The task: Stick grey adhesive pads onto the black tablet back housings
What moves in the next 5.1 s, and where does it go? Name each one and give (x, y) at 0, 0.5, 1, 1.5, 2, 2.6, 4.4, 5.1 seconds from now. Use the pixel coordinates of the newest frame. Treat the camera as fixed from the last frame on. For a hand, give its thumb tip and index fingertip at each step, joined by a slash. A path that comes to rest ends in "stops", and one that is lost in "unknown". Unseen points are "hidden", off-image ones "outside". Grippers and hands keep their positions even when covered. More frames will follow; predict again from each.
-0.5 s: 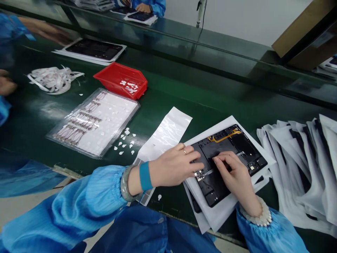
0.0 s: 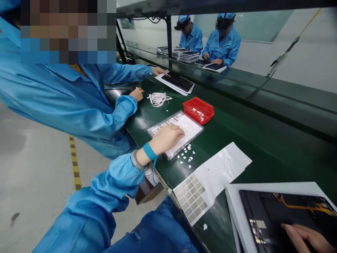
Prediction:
black tablet back housing on white liner: (287, 221) (287, 221) (287, 221) (287, 221) (287, 221) (287, 221) (307, 238) (269, 149)
left hand: (185, 141)/(185, 142) (174, 135)/(175, 136) (178, 126)/(182, 127) (178, 134)/(181, 133) (177, 138)/(181, 138) (236, 200)/(228, 210) (264, 249)/(262, 246) (170, 133)/(167, 134)

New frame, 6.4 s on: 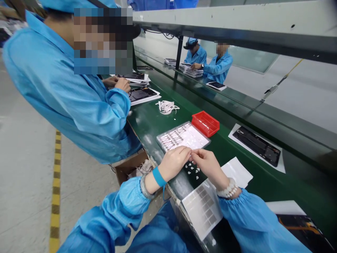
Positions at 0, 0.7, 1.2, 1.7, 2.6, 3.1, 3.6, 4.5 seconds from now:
black tablet back housing on white liner: (300, 233) (300, 233) (300, 233) (300, 233) outside (332, 189) (306, 174) (306, 174)
left hand: (191, 154)/(190, 154) (235, 195)/(230, 203) outside outside outside (177, 141)/(176, 142) (180, 138)/(178, 141) (197, 161)/(198, 157)
right hand: (190, 155)/(189, 158) (238, 195)/(237, 198) outside outside outside unknown

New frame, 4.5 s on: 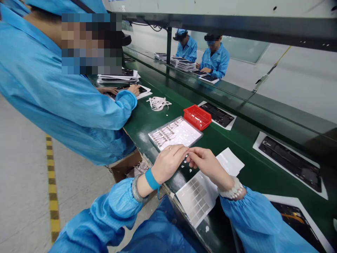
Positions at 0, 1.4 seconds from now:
left hand: (187, 154)/(188, 151) (248, 247)/(254, 241)
right hand: (189, 154)/(187, 160) outside

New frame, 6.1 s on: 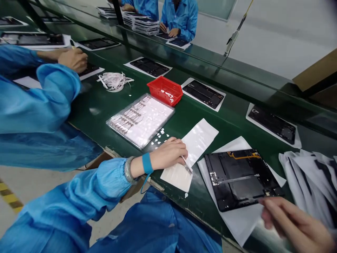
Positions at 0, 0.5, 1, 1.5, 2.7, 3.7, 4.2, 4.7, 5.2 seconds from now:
small grey adhesive pad: hidden hidden (225, 171) (225, 175) (217, 174) (219, 174) hidden hidden hidden
left hand: (185, 165)/(183, 160) (190, 162)/(184, 157) (224, 178)/(218, 174) (221, 177)/(217, 177) (210, 175)/(212, 176) (208, 176)/(215, 176) (213, 179)/(215, 176) (213, 179)/(216, 171) (212, 179)/(216, 175)

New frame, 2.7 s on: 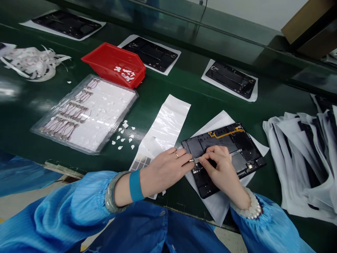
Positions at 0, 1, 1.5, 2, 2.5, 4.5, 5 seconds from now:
left hand: (188, 165)/(191, 164) (186, 166)/(194, 163) (193, 168)/(195, 163) (192, 167)/(195, 158) (191, 167)/(196, 161) (82, 116)/(84, 120) (62, 110)/(75, 114)
right hand: (201, 157)/(201, 163) (204, 156)/(205, 162) (211, 150)/(211, 156) stops

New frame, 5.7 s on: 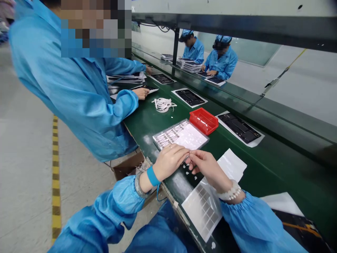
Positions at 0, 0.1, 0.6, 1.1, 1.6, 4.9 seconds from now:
white backing sheet of grey adhesive pads: (212, 195) (212, 195) (212, 195) (212, 195) (212, 195) (216, 187)
left hand: (188, 155)/(189, 153) (188, 155)/(189, 154) (214, 176)/(213, 176) outside outside (209, 200)/(214, 192)
right hand: (187, 155)/(187, 161) (188, 157)/(188, 162) (218, 179)/(217, 185) outside outside outside

